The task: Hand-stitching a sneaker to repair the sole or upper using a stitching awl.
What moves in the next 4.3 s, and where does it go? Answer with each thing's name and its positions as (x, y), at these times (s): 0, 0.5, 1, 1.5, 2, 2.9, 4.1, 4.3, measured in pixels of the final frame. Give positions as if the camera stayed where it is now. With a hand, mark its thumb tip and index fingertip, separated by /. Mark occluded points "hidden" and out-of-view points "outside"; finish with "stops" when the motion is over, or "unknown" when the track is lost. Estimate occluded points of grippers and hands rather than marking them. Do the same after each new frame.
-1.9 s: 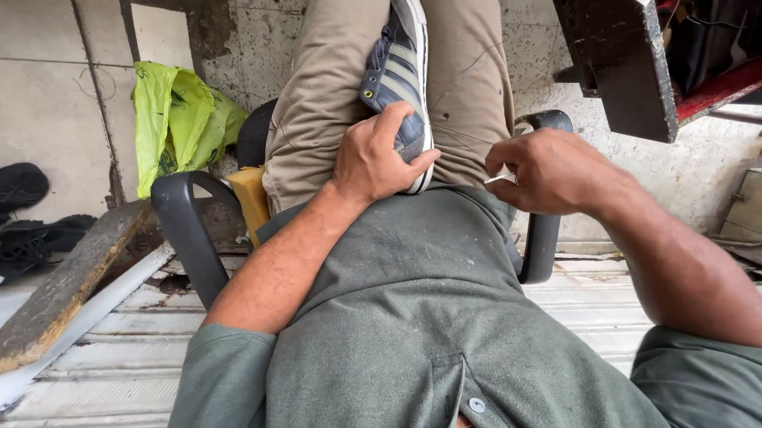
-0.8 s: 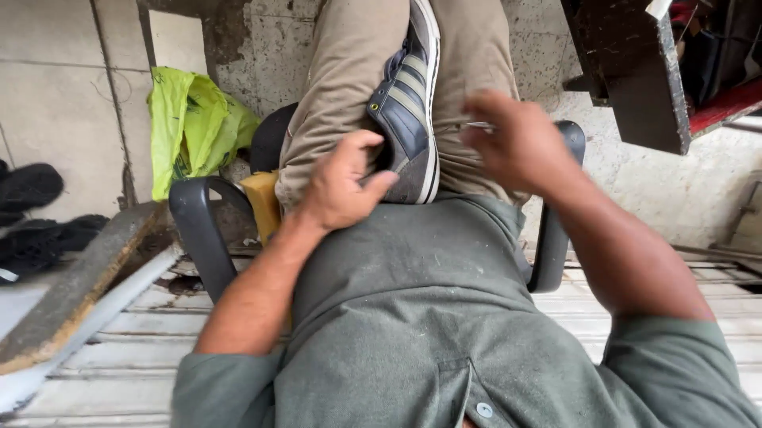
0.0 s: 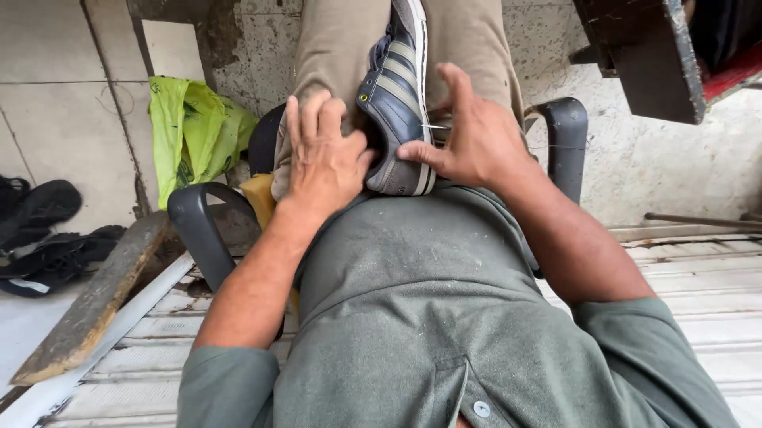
navy striped sneaker: (399, 95) (399, 101) (397, 98) (406, 83) (393, 74) (389, 73) (386, 77) (382, 82)
orange-handled stitching awl: (443, 127) (446, 130) (445, 110) (510, 195) (487, 166) (485, 169) (479, 125) (466, 131)
left hand: (375, 156)/(355, 147) (272, 191)/(275, 216) (246, 261)/(237, 289) (425, 124)/(401, 121) (410, 122)/(404, 104) (406, 126)/(403, 100) (401, 127)/(401, 110) (397, 127)/(398, 107)
right hand: (398, 154)/(447, 67) (402, 156)/(459, 111) (404, 152)/(445, 125) (497, 211)/(508, 184) (488, 186)/(486, 151) (485, 184)/(480, 154) (495, 137)/(475, 118) (492, 154)/(469, 122)

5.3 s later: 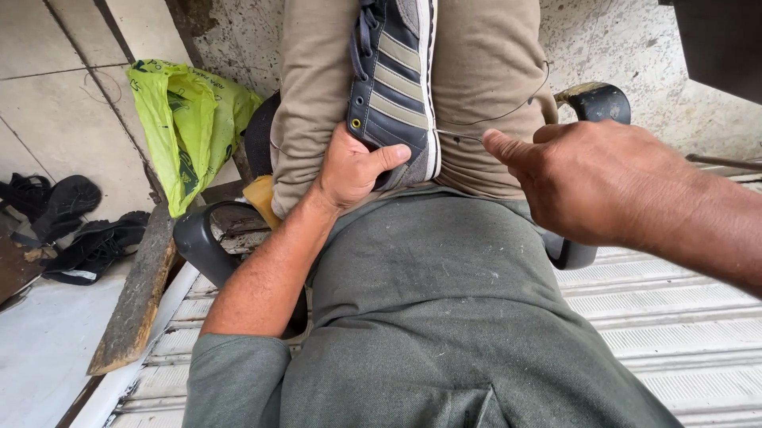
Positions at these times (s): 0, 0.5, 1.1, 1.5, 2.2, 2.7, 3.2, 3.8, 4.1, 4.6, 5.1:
navy striped sneaker: (398, 88) (397, 85) (396, 86) (396, 84) (400, 84) (403, 72) (414, 106) (414, 106) (408, 102) (404, 91) (406, 95)
orange-handled stitching awl: (480, 139) (473, 137) (482, 138) (475, 136) (458, 137) (563, 148) (586, 152) (577, 142) (574, 151) (571, 148) (576, 139)
thin dark stitching thread: (512, 111) (512, 111) (512, 111) (512, 111) (512, 111) (512, 111) (512, 111) (518, 206) (511, 105) (503, 92) hidden
left hand: (410, 149)/(411, 121) (410, 147)/(410, 120) (410, 148)/(411, 119) (408, 147)/(411, 115) (415, 144)/(416, 115) (425, 136)/(416, 122) (381, 178)/(364, 138) (291, 231)/(308, 231) (436, 193)/(394, 159) (441, 177)/(411, 149) (461, 190)/(406, 160)
right hand: (526, 175)/(487, 133) (525, 178)/(484, 135) (530, 170)/(490, 132) (523, 174)/(482, 132) (501, 164)/(467, 128) (462, 127)/(467, 130) (468, 128)/(483, 124) (456, 129)/(470, 126) (454, 132)/(468, 128) (447, 133)/(466, 129) (450, 137)/(458, 127)

